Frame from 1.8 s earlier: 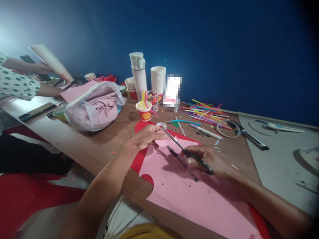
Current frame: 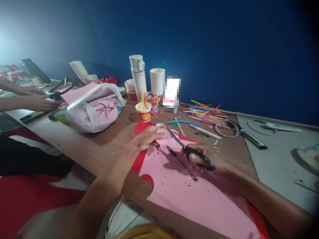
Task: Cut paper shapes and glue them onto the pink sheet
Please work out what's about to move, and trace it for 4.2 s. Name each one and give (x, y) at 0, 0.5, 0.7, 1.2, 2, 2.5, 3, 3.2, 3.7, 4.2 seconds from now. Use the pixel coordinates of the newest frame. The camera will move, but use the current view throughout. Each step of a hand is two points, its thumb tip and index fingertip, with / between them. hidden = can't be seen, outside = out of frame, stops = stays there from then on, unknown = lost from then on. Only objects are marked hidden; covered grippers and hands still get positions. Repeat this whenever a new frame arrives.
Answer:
left hand: (169, 137)/(167, 138) (169, 134)/(166, 137) (170, 133)/(170, 135) (173, 134)/(172, 136) (174, 135)/(173, 138) (175, 135)/(173, 139) (176, 136)/(173, 141) (176, 137)/(173, 142) (174, 136)/(172, 141) (173, 135)/(170, 139)
right hand: (188, 158)/(182, 157) (187, 158)/(184, 158) (186, 158)/(188, 161) (183, 156)/(186, 161) (183, 155)/(191, 163) (188, 155)/(183, 156) stops

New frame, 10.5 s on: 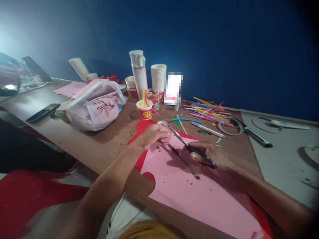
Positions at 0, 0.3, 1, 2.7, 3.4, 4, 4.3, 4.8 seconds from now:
black-handled scissors: (190, 147) (189, 148) (190, 149) (198, 140) (199, 138) (208, 135) (212, 141) (210, 145)
small pink paper circle: (165, 137) (166, 137) (167, 138) (167, 138) (162, 126) (162, 125) (156, 120) hidden
left hand: (172, 135)/(168, 137) (172, 136)/(167, 139) (172, 138)/(172, 141) (172, 138)/(170, 141) (157, 117)/(169, 120) (159, 119)/(164, 120) (156, 114)/(155, 119) (179, 170)/(166, 173)
right hand: (189, 155)/(183, 154) (188, 158)/(181, 153) (189, 158)/(181, 153) (193, 143)/(190, 143) (202, 143)/(194, 133) (209, 142)/(200, 134) (215, 150)/(208, 141) (219, 147)/(214, 149)

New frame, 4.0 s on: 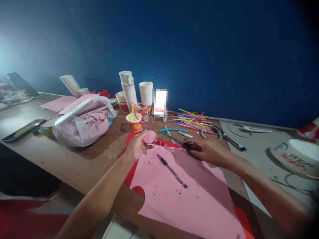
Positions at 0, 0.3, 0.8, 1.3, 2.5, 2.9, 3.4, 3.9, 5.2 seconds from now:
black-handled scissors: (185, 145) (190, 150) (189, 154) stops
small pink paper circle: (150, 137) (143, 133) hidden hidden hidden hidden hidden hidden (153, 149)
black pen: (172, 171) (172, 171) (172, 171) (172, 171) (172, 171) (172, 171) (172, 171) (172, 171) (174, 156)
pink paper offcut strip: hidden hidden hidden hidden (147, 144) (144, 124) (137, 95) (136, 103) hidden
left hand: (147, 131)/(151, 132) (144, 127)/(142, 131) (165, 181)/(154, 185) (170, 185)/(161, 186) (173, 186)/(165, 191) (173, 186)/(168, 192) (171, 185)/(172, 191) (170, 187)/(175, 191) (156, 144)/(156, 150)
right hand: (192, 150)/(185, 143) (199, 157)/(192, 149) (201, 154)/(198, 156) (166, 152)/(159, 146) (155, 155)/(156, 155) (151, 128)/(154, 131) (140, 96)/(142, 98) (139, 104)/(141, 104) (181, 160)/(183, 163)

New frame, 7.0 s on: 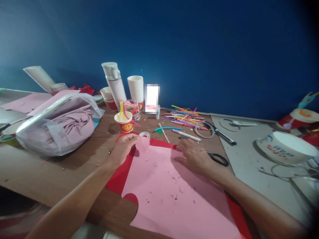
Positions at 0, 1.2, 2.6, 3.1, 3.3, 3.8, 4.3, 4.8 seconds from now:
small pink paper circle: (143, 144) (143, 163) (161, 171) stops
small clear tape roll: (145, 135) (145, 135) (145, 135) (145, 135) (145, 135) (142, 138) (152, 127) (152, 127)
blue bendy straw: (168, 128) (168, 128) (163, 131) (162, 126) (169, 117) hidden hidden hidden
red sheet with cut edge: (121, 174) (121, 174) (121, 174) (121, 174) (121, 174) (121, 174) (121, 174) (124, 161)
left hand: (142, 138)/(140, 142) (144, 155)/(138, 159) (159, 163)/(162, 166) (159, 164)/(161, 167) (159, 164)/(161, 167) (159, 164)/(162, 168) (159, 165)/(162, 168) (160, 168)/(162, 174)
right hand: (176, 157)/(177, 151) (177, 151)/(176, 151) (166, 132)/(167, 132) (167, 128)/(168, 127) (170, 120)/(170, 116) (145, 141)/(138, 135) (172, 150)/(171, 145) (176, 165)/(178, 159)

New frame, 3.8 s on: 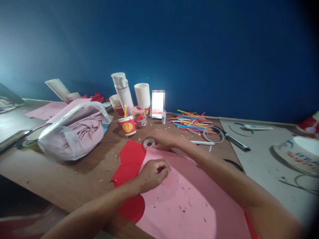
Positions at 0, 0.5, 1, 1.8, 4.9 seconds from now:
large pink sheet: (191, 197) (191, 197) (192, 204) (190, 195) (186, 196)
small clear tape roll: (150, 143) (159, 131) stops
red sheet with cut edge: (130, 165) (130, 165) (131, 165) (128, 158) (126, 178)
left hand: (167, 169)/(170, 174) (167, 171)/(170, 174) (168, 174)/(170, 180) (166, 173)/(170, 175) outside
right hand: (152, 145)/(145, 139) (180, 155)/(178, 150) (185, 171)/(187, 165) (185, 158)/(179, 153) (183, 157)/(176, 151)

